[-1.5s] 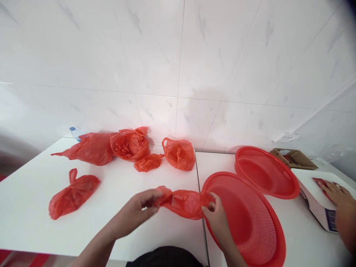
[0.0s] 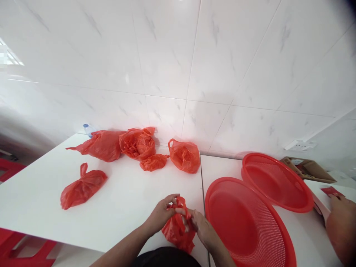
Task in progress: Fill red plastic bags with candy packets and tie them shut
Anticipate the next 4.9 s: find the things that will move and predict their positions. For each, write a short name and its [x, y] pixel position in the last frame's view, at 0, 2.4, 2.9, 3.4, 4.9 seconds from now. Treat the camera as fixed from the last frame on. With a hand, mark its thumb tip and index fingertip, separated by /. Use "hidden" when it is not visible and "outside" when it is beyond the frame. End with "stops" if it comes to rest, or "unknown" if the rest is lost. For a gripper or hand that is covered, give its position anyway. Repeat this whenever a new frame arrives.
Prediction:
red plastic bag: [179, 230] [97, 192] stops
red plastic bag: [154, 162] [154, 162] [168, 183] [176, 203] [174, 198]
left hand: [176, 211]/[177, 209] [142, 177]/[142, 164] [160, 198]/[164, 198] [159, 225]/[170, 223] [158, 210]/[161, 209]

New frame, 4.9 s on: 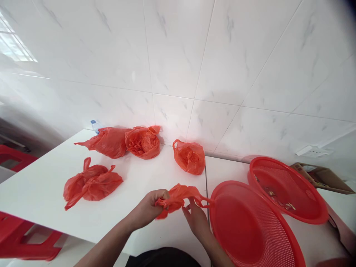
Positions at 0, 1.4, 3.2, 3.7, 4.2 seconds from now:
red plastic bag: [179, 199] [176, 181] [194, 177] [201, 174] [207, 172]
handful of red candy packets: [281, 201] [281, 201] hidden hidden [265, 172]
left hand: [163, 211]/[166, 210] [132, 186]/[135, 188] [178, 176]/[173, 171] unknown
right hand: [185, 207]/[184, 201] [196, 206]/[195, 203] unknown

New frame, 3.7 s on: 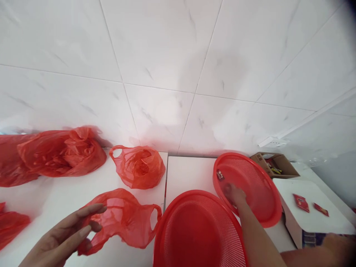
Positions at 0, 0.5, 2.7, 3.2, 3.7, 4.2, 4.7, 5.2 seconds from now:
red plastic bag: [111, 230] [123, 223] [120, 227] [104, 236] [54, 247] [54, 244] [23, 240] [22, 259]
handful of red candy packets: hidden [226, 176] [152, 211] [115, 221] [115, 221] [115, 221] [115, 221] hidden
small red candy packet: [220, 175] [220, 175] [220, 175] [218, 169] [215, 163] hidden hidden hidden

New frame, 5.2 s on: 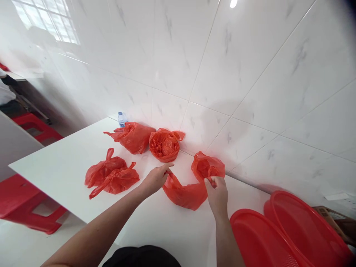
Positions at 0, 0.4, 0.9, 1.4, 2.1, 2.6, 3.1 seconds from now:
red plastic bag: [186, 194] [183, 196] [182, 202] [185, 198] [183, 200] [179, 200] [170, 196]
left hand: [165, 174]/[174, 165] [181, 170]/[188, 167] [186, 183]/[189, 178] [186, 179]/[185, 182] [177, 186]/[177, 187] [164, 201]/[167, 187] [159, 188]/[165, 187]
right hand: [206, 179]/[208, 183] [213, 175]/[203, 178] [192, 174]/[184, 178] [195, 181]/[186, 185] [197, 187]/[197, 184] [203, 209]/[205, 207] [192, 229]/[197, 217]

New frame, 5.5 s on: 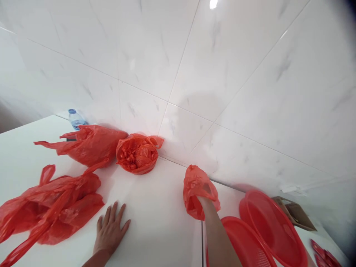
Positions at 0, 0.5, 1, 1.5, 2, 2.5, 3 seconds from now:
red plastic bag holding spare bags: hidden [186, 199] [186, 171] [181, 171] stops
red plastic bag: hidden [203, 238] outside [181, 237] [177, 229] [177, 228] [177, 226]
left hand: [127, 220]/[122, 206] [177, 193]/[180, 193] [176, 173]/[169, 165] [171, 244]/[172, 236] [163, 217]/[158, 215] unknown

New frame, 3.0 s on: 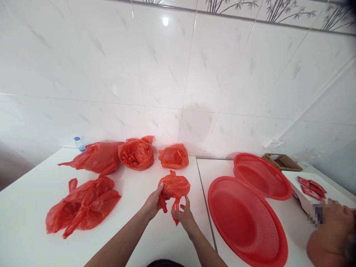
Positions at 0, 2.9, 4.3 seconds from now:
red plastic bag: [174, 188] [189, 188] [169, 185]
left hand: [164, 183]/[170, 190] [170, 178]/[170, 176] [156, 187]/[156, 185]
right hand: [174, 207]/[186, 196] [219, 187]/[218, 187] [219, 204]/[213, 201]

